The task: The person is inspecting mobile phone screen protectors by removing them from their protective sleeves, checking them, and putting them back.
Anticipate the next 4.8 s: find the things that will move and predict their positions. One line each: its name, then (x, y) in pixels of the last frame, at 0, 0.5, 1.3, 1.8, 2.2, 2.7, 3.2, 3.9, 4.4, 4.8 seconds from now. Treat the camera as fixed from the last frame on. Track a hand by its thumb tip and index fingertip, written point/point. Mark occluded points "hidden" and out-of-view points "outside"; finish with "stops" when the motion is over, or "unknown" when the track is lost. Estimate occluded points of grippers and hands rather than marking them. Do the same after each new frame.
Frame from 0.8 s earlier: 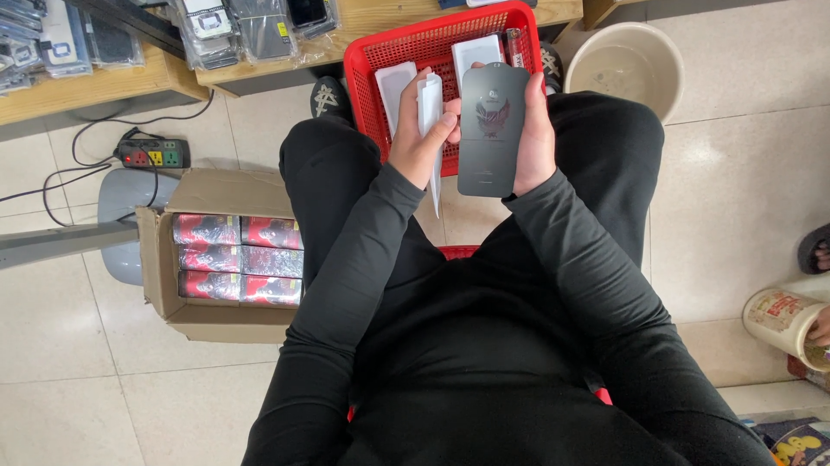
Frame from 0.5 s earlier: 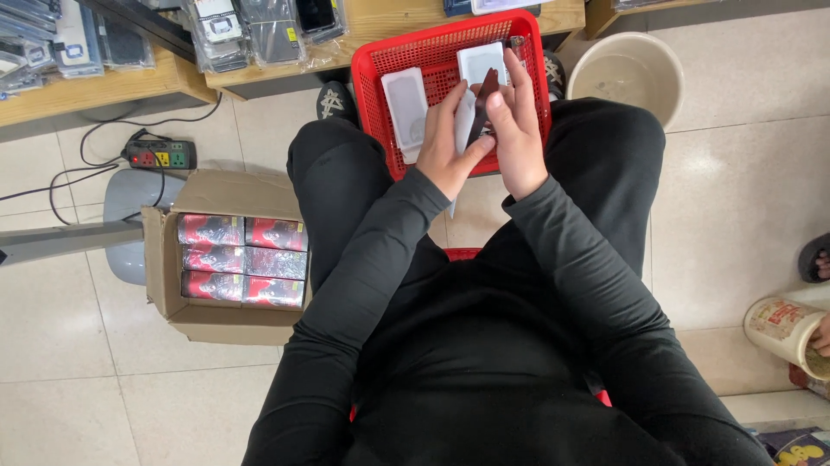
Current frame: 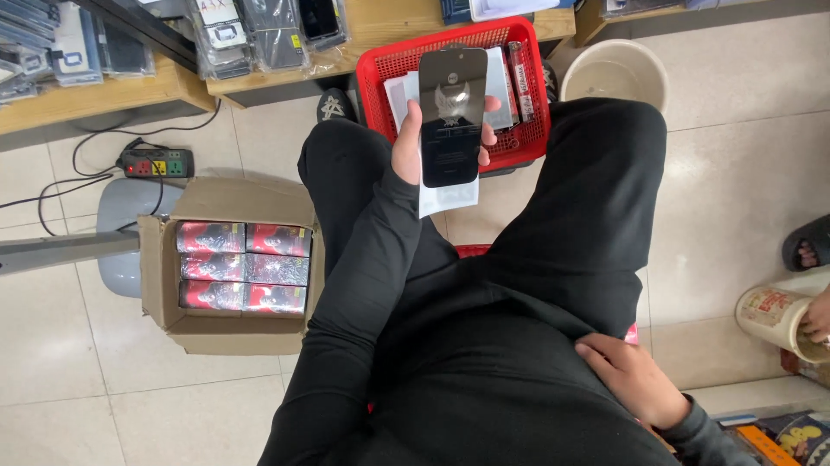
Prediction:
black screen protector with eagle print: (451, 118) (444, 129) (444, 130) (443, 130) (441, 128) (445, 128) (444, 132) (442, 125) (473, 69) (544, 55)
white protective sleeve: (449, 162) (442, 176) (442, 174) (443, 176) (442, 175) (443, 173) (443, 176) (442, 167) (458, 95) (464, 89)
left hand: (412, 102)/(487, 96) (405, 113)/(474, 97) (407, 112)/(482, 110) (405, 111)/(484, 114) (405, 110)/(473, 96) (409, 110)/(479, 103) (411, 113)/(477, 100) (398, 102)/(486, 106) (472, 81)/(464, 42) (462, 86)/(466, 90)
right hand: (580, 346)/(578, 363) (599, 344)/(617, 370) (555, 352)/(561, 385) (567, 358)/(544, 366) (564, 361)/(540, 380) (568, 361)/(575, 390) (556, 348)/(560, 365) (522, 28)/(506, 83) (462, 86)/(485, 19) (582, 13)/outside

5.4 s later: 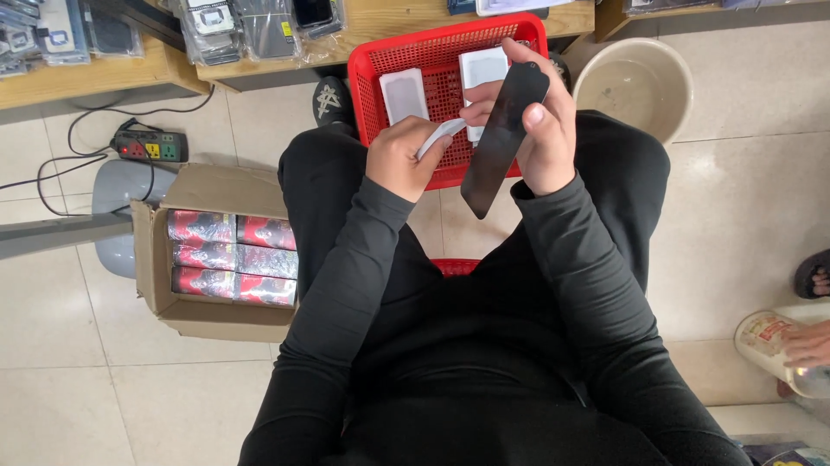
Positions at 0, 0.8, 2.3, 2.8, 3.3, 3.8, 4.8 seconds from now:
black screen protector with eagle print: (503, 138) (497, 126) (489, 113) (456, 125) hidden hidden hidden
white protective sleeve: (440, 136) (442, 153) (439, 142) (450, 173) (443, 176) (452, 154) (414, 125)
left hand: (448, 136)/(448, 130) (446, 130)/(445, 123) (459, 139)/(452, 133) (452, 133)/(449, 139) (439, 126)/(442, 122) (458, 146)/(456, 125) (423, 100)/(410, 98)
right hand: (526, 106)/(505, 46) (532, 81)/(497, 44) (542, 71)/(563, 47) (458, 124)/(463, 83) (450, 152)/(455, 123) (462, 129)/(471, 99) (400, 183)/(410, 171)

